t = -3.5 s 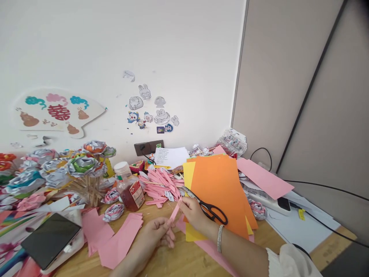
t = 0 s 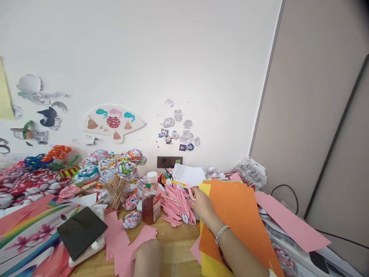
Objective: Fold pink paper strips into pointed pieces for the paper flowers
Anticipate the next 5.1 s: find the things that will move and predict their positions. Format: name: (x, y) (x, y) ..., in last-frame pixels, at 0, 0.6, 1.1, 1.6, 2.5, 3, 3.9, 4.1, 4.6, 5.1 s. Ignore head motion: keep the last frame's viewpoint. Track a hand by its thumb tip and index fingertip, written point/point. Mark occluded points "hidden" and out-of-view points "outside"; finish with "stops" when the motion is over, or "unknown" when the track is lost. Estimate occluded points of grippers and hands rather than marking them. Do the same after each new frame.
pink paper rectangle: (140, 241) (159, 238) (175, 235) (177, 252) (182, 248) (183, 250) (185, 251) (185, 251) (189, 248) (184, 257)
right hand: (194, 200)/(191, 195) (193, 229)/(189, 232) (186, 228)/(182, 227) (187, 243)/(181, 221) unknown

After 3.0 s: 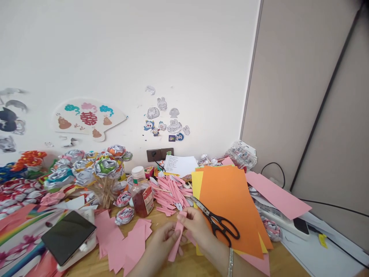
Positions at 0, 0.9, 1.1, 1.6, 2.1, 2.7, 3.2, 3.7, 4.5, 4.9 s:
pink paper rectangle: (176, 237) (179, 238) (179, 238) (182, 234) (178, 243) (182, 237) (182, 229) (177, 239) (179, 229) (172, 240)
left hand: (185, 229)/(184, 234) (189, 240)/(187, 238) (190, 240)/(186, 238) (189, 262)/(194, 231) (188, 235)/(187, 241) (194, 259)/(197, 230) (191, 240)/(183, 247) (187, 231)/(185, 241) (187, 234)/(183, 245) (177, 219)/(181, 240)
right hand: (178, 215)/(182, 221) (179, 216)/(183, 220) (179, 216)/(183, 220) (182, 213)/(185, 217) (179, 220)/(182, 224) (182, 215)/(185, 220) (184, 210)/(188, 214) (179, 216)/(183, 221) (184, 208)/(183, 203) (181, 214)/(178, 210)

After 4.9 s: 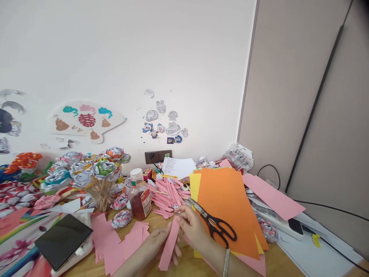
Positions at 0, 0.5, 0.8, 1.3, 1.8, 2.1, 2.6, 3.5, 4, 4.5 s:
pink paper rectangle: (170, 242) (170, 233) (172, 232) (171, 235) (170, 245) (172, 242) (172, 244) (171, 246) (168, 246) (178, 253)
left hand: (175, 221)/(179, 242) (177, 224)/(175, 230) (180, 225)/(176, 229) (176, 221)/(175, 234) (177, 225)/(178, 235) (178, 224)/(178, 237) (177, 224)/(178, 235) (176, 226)/(173, 239) (175, 224)/(173, 236) (177, 224)/(178, 233)
right hand: (179, 216)/(176, 213) (177, 215)/(175, 217) (177, 216)/(175, 216) (178, 214)/(174, 222) (173, 222)/(174, 223) (178, 216)/(179, 226) (176, 220)/(176, 221) (177, 219)/(181, 228) (177, 223)/(185, 230) (179, 226)/(189, 231)

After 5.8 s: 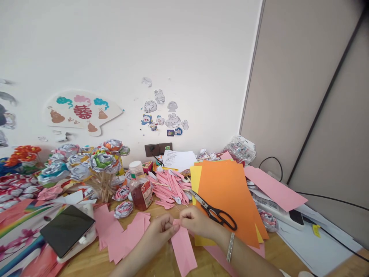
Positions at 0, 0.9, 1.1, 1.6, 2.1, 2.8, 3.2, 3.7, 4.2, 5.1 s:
pink paper rectangle: (183, 248) (176, 209) (172, 203) (174, 222) (171, 225) (171, 230) stops
left hand: (181, 221)/(170, 232) (170, 210)/(164, 211) (169, 208)/(163, 208) (178, 220)/(178, 223) (176, 215)/(175, 224) (176, 212)/(176, 222) (175, 214)/(177, 221) (178, 215)/(179, 224) (175, 215)/(170, 228) (176, 214)/(171, 227)
right hand: (179, 223)/(190, 224) (188, 194)/(187, 205) (185, 199)/(183, 207) (180, 209)/(183, 216) (179, 208)/(180, 221) (175, 210)/(176, 218) (175, 213)/(181, 223) (176, 211)/(184, 222) stops

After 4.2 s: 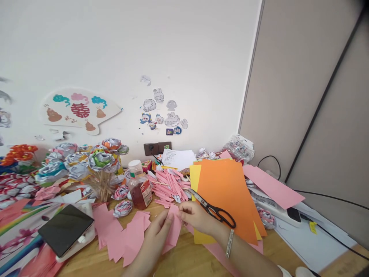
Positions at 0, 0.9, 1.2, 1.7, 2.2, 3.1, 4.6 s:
pink paper rectangle: (173, 228) (171, 230) (172, 236) (180, 238) (186, 237) (175, 233) (180, 234)
left hand: (175, 214)/(170, 227) (175, 212)/(170, 225) (172, 208)/(172, 221) (178, 214)/(179, 223) (180, 218)/(181, 227) (172, 210)/(171, 221) (177, 215)/(178, 223)
right hand: (176, 212)/(183, 219) (175, 211)/(184, 221) (176, 215)/(186, 222) (179, 216)/(191, 220) (179, 215)/(186, 221) (174, 217)/(179, 219) (177, 215)/(180, 221)

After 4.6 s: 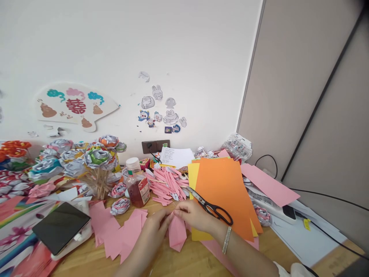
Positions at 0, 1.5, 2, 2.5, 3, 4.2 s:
pink paper rectangle: (177, 232) (176, 237) (177, 230) (167, 202) (172, 204) (174, 215)
left hand: (174, 213)/(175, 221) (175, 214)/(169, 227) (174, 211)/(173, 217) (162, 203)/(157, 207) (166, 203)/(164, 202) (173, 209)/(170, 213)
right hand: (175, 213)/(177, 219) (175, 211)/(177, 218) (173, 211)/(182, 218) (176, 205)/(176, 210) (181, 199)/(176, 200) (179, 205)/(177, 210)

